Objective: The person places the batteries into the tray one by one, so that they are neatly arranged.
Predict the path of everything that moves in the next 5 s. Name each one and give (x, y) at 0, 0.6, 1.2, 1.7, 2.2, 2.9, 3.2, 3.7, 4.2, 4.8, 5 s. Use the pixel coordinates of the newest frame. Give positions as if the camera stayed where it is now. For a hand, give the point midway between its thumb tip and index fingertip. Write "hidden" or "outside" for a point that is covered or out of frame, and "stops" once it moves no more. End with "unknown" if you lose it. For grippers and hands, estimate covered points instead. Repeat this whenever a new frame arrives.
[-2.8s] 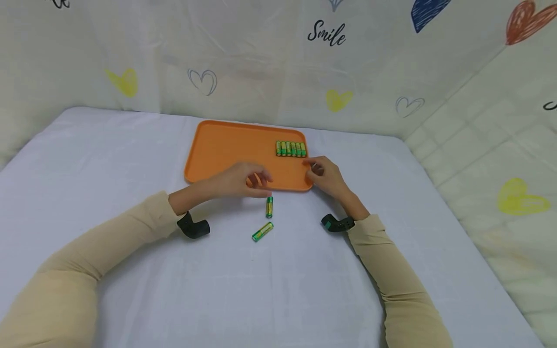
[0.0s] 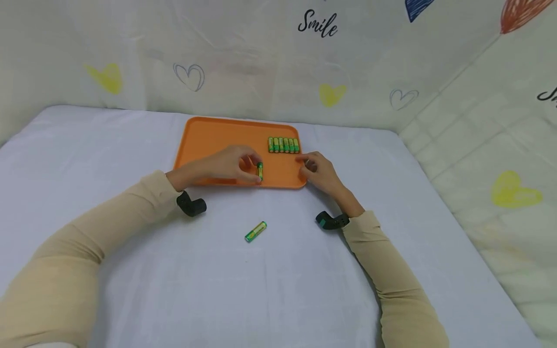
green and yellow battery: (260, 172) (260, 157) (261, 144) stops
left hand: (267, 172) (267, 158) (269, 145) (272, 144) (274, 144) (271, 143) (268, 143) (260, 150) (262, 164) (261, 178) (261, 185)

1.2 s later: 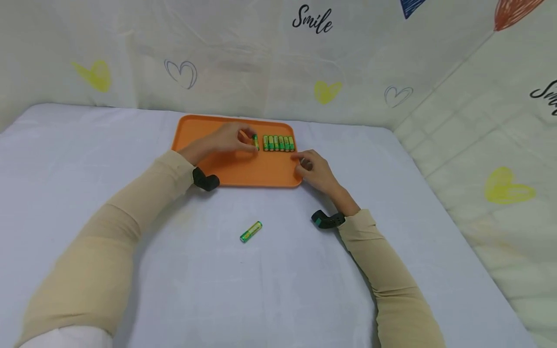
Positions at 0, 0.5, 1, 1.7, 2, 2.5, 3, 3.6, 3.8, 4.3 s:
left hand: (264, 143) (266, 142) (269, 142) (266, 141) (263, 142) (255, 148) (257, 163) (256, 178) (256, 185) (262, 222)

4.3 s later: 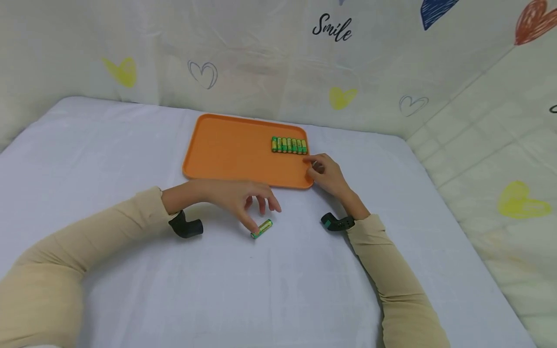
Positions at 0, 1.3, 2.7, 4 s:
green and yellow battery: (262, 229) (266, 231) (265, 172) (268, 144)
left hand: (276, 222) (276, 236) (274, 172) (278, 145)

